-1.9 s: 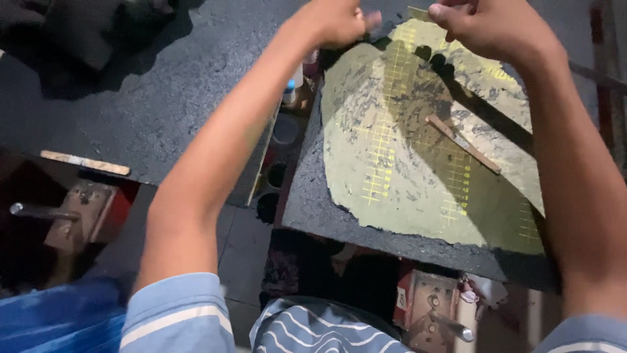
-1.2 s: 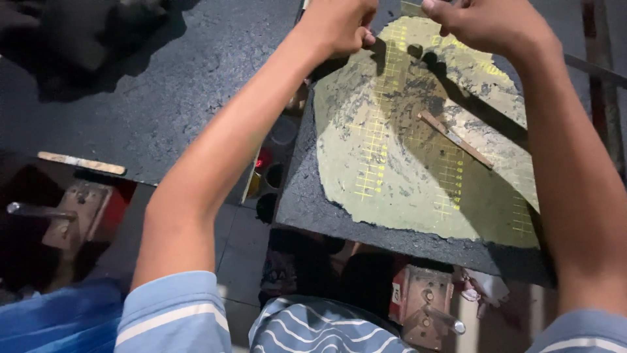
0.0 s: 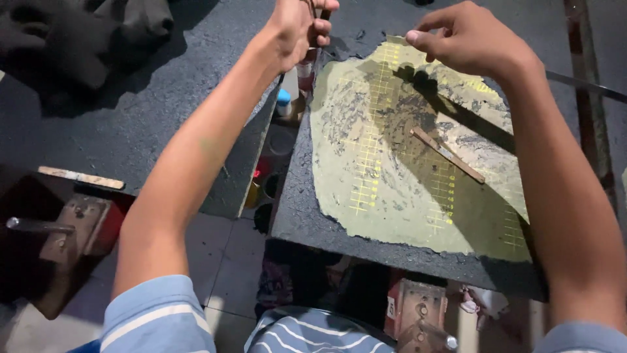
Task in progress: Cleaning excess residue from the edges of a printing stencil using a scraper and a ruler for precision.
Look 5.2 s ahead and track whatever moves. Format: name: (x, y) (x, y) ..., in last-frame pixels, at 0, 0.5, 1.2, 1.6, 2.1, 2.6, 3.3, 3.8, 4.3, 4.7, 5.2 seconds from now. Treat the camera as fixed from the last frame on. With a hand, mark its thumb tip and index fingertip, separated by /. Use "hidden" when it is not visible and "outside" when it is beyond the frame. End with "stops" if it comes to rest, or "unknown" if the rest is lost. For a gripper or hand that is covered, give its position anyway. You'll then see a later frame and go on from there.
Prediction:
long steel ruler: (511, 68) (516, 65) (515, 67) (517, 66) (516, 69) (469, 108) (462, 112) (462, 112) (462, 112) (467, 110) (457, 92)
left hand: outside/(333, 3) (350, 73)/(331, 44) (335, 56)/(314, 68) unknown
right hand: (411, 36)/(414, 41) (409, 40)/(414, 44) (407, 49)/(414, 49) (411, 49)/(418, 51) (415, 44)/(420, 40) (375, 83)/(379, 68) (388, 4)/(389, 11) unknown

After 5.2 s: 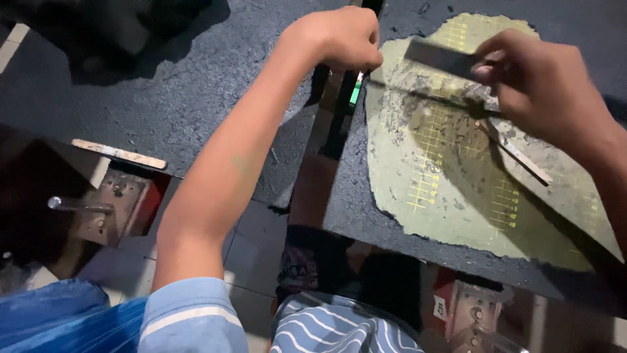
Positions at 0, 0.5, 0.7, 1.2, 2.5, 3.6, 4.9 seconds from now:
long steel ruler: (534, 83) (503, 69) (491, 59) (514, 36) (512, 94) (525, 129) (524, 158)
left hand: (365, 60)/(352, 53) (370, 57)/(355, 77) (368, 56)/(353, 78) (398, 23)/(358, 66) (373, 32)/(351, 49) (363, 41)/(364, 37) (344, 66)/(352, 48)
right hand: (495, 81)/(481, 60) (423, 71)/(457, 82) (413, 51)/(459, 75) (420, 41)/(468, 73) (403, 70)/(433, 72) (402, 147)/(404, 131) (382, 144)/(388, 121)

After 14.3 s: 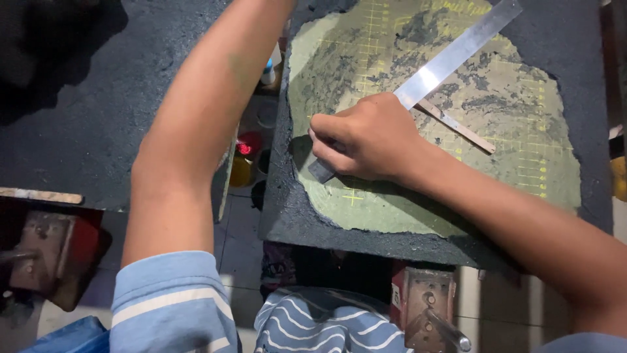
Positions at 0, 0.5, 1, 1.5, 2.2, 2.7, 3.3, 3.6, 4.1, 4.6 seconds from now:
long steel ruler: (423, 83) (432, 84) (475, 89) (486, 127) (492, 129) (488, 135) (481, 149) (459, 184) (450, 175) (443, 174)
right hand: (316, 137)/(338, 143) (319, 128)/(335, 132) (369, 77)/(423, 113) (362, 147)/(393, 164) (376, 144)/(397, 150) (375, 146)/(399, 151) (353, 166)/(388, 163) (346, 175)/(374, 172) (336, 200)/(351, 184) (334, 207)/(345, 201)

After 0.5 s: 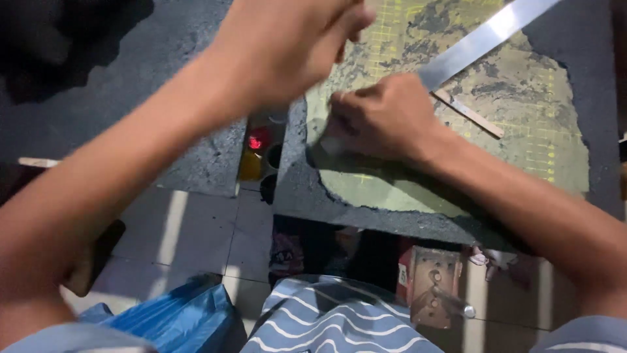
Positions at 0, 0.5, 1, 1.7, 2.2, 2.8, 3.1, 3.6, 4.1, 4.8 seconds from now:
long steel ruler: (446, 65) (490, 62) (499, 104) (505, 108) (501, 115) (493, 128) (471, 161) (462, 152) (456, 148) (447, 137)
left hand: (333, 36)/(342, 42) (322, 201)/(333, 193) (324, 191)/(326, 171) (330, 203)/(325, 200) (336, 173)/(326, 193) (326, 194)/(324, 188) (335, 204)/(323, 194) (329, 186)/(319, 201) (315, 185)/(321, 199) (301, 177)/(324, 194)
right hand: (333, 109)/(348, 114) (385, 53)/(437, 88) (376, 126)/(405, 143) (388, 125)/(409, 132) (388, 127)/(411, 133) (365, 146)/(400, 143) (359, 153)/(386, 150) (349, 177)/(363, 162) (346, 182)/(357, 177) (345, 174)/(354, 167)

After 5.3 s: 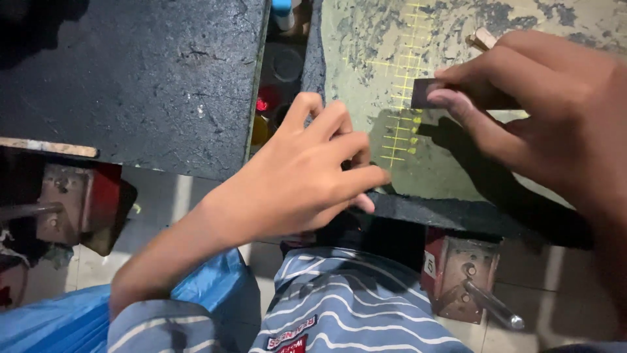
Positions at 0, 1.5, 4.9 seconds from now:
long steel ruler: (578, 96) (595, 90) (609, 138)
left hand: (380, 204)/(368, 176) (353, 162)/(351, 170) outside
right hand: (434, 100)/(446, 84) (430, 104)/(446, 88) (432, 99)/(459, 83)

